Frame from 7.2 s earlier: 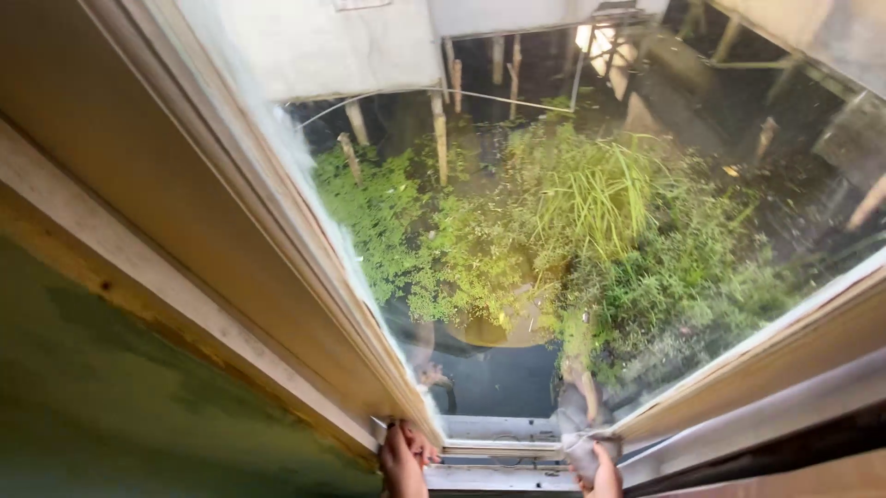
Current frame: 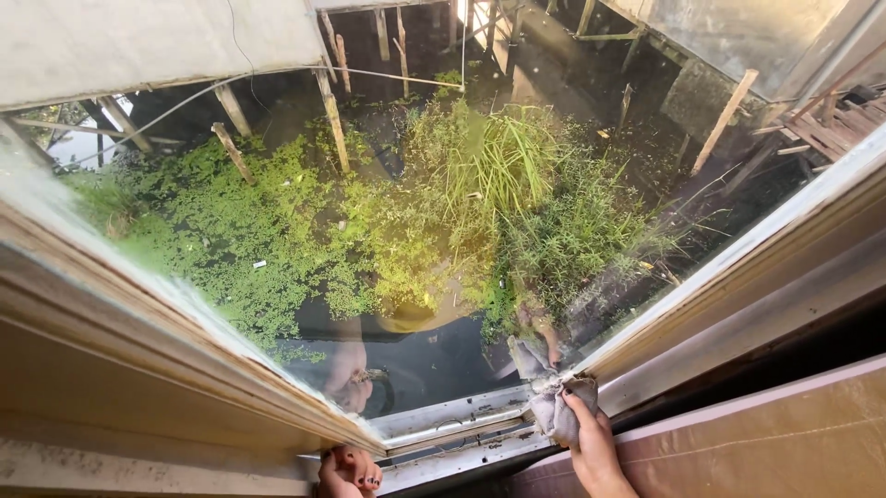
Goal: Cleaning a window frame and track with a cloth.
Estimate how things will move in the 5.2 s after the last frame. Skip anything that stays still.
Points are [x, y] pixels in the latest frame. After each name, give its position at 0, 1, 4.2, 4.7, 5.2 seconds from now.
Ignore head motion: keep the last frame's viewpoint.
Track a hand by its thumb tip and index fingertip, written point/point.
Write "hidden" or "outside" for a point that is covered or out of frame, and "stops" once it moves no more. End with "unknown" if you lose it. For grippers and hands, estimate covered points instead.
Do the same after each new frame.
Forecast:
gray cleaning cloth: [565, 412] [387, 437] [526, 426] [541, 427] [441, 438]
right hand: [571, 398]/[565, 390] [394, 426]/[391, 420] [532, 411]/[525, 404] [525, 432]/[540, 410] [452, 425]/[443, 425]

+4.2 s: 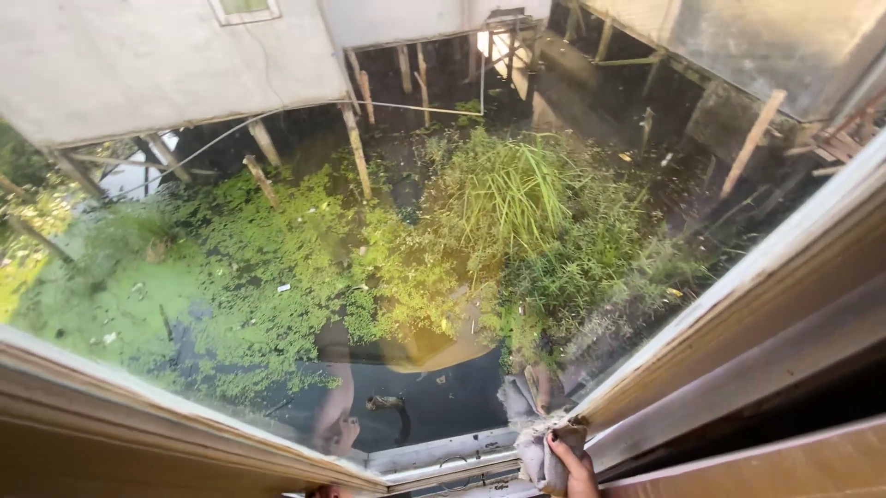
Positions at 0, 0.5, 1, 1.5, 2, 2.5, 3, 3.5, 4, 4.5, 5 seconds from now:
gray cleaning cloth: [548, 455] [562, 456] [458, 463] [402, 478] [441, 471] [570, 454] [497, 462] [383, 472] [445, 461] [576, 450] [542, 449]
right hand: [555, 439]/[548, 431] [545, 461]/[561, 438] [469, 450]/[460, 450] [413, 462]/[413, 452] [449, 456]/[444, 452] [577, 441]/[575, 432] [508, 451]/[506, 440] [390, 458]/[384, 458] [452, 445]/[450, 439] [588, 433]/[583, 423] [555, 434]/[553, 425]

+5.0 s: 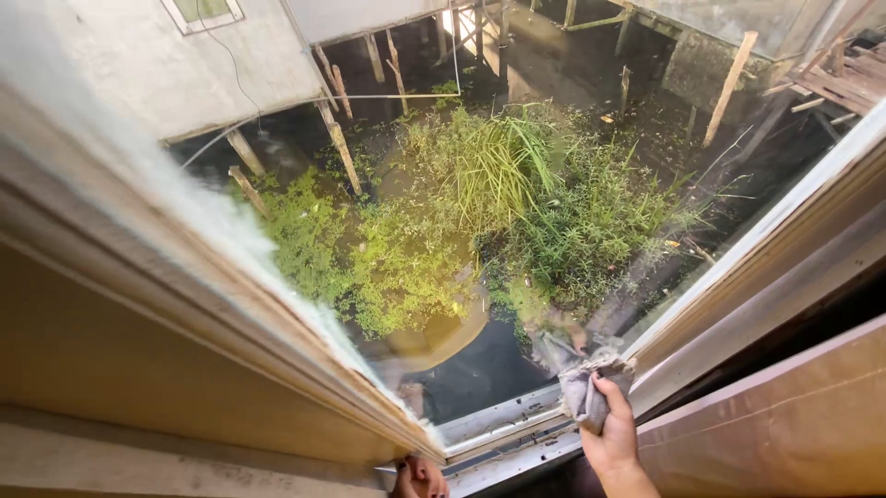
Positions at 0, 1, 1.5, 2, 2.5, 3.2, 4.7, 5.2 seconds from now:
gray cleaning cloth: [591, 394] [513, 419] [622, 379] [584, 395] [453, 446] [569, 401] [597, 404] [602, 389]
left hand: [403, 457]/[417, 465] [392, 456]/[410, 466] [398, 469]/[413, 473] [405, 457]/[422, 466] [400, 450]/[419, 457] [397, 458]/[415, 463] [398, 468]/[439, 472] [400, 456]/[437, 469]
right hand: [601, 378]/[597, 370] [522, 406]/[516, 403] [630, 363]/[620, 353] [593, 378]/[586, 371] [461, 432]/[451, 427] [582, 391]/[577, 383] [603, 396]/[594, 397] [610, 383]/[604, 380]

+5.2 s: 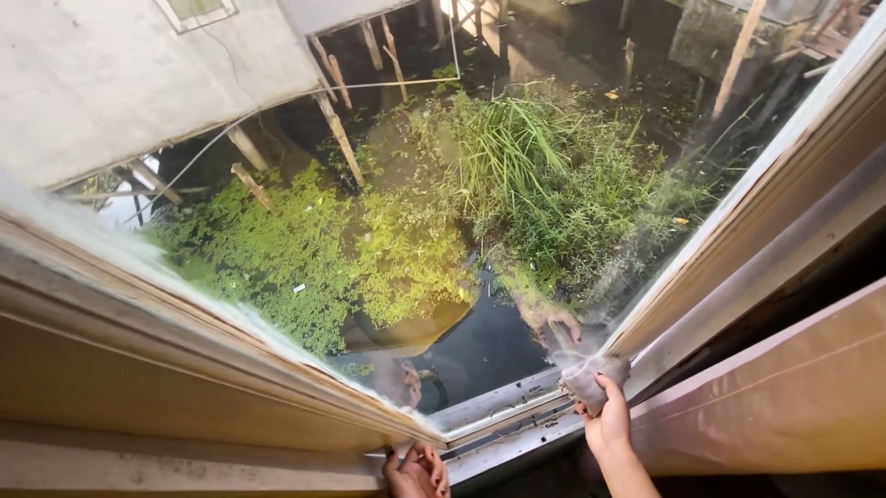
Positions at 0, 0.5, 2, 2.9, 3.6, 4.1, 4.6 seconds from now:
gray cleaning cloth: [592, 380] [475, 419] [456, 410] [474, 413] [554, 397] [561, 400] [554, 401]
left hand: [392, 446]/[428, 459] [384, 435]/[419, 455] [391, 429]/[414, 445] [395, 429]/[420, 446] [396, 449]/[421, 460] [394, 449]/[423, 461] [403, 434]/[435, 453]
right hand: [600, 375]/[595, 372] [488, 415]/[478, 413] [452, 403]/[456, 394] [470, 407]/[472, 399] [554, 392]/[552, 394] [564, 390]/[556, 398] [552, 390]/[552, 397]

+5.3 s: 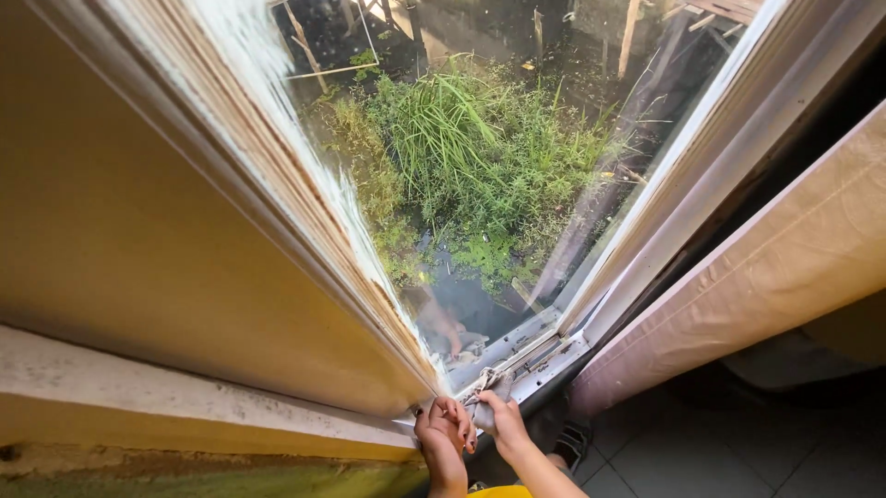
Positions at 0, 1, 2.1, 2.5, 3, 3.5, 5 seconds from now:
gray cleaning cloth: [487, 401] [487, 410] [577, 329] [566, 333] [566, 334] [566, 333] [568, 324]
left hand: [422, 405]/[452, 416] [420, 408]/[442, 417] [434, 414]/[450, 411] [434, 420]/[452, 421] [429, 415]/[448, 421] [430, 408]/[451, 413] [434, 410]/[450, 414]
right hand: [483, 395]/[481, 394] [483, 400]/[480, 402] [573, 317]/[570, 321] [564, 329]/[558, 335] [563, 327]/[557, 335] [563, 322]/[559, 327] [571, 310]/[564, 312]

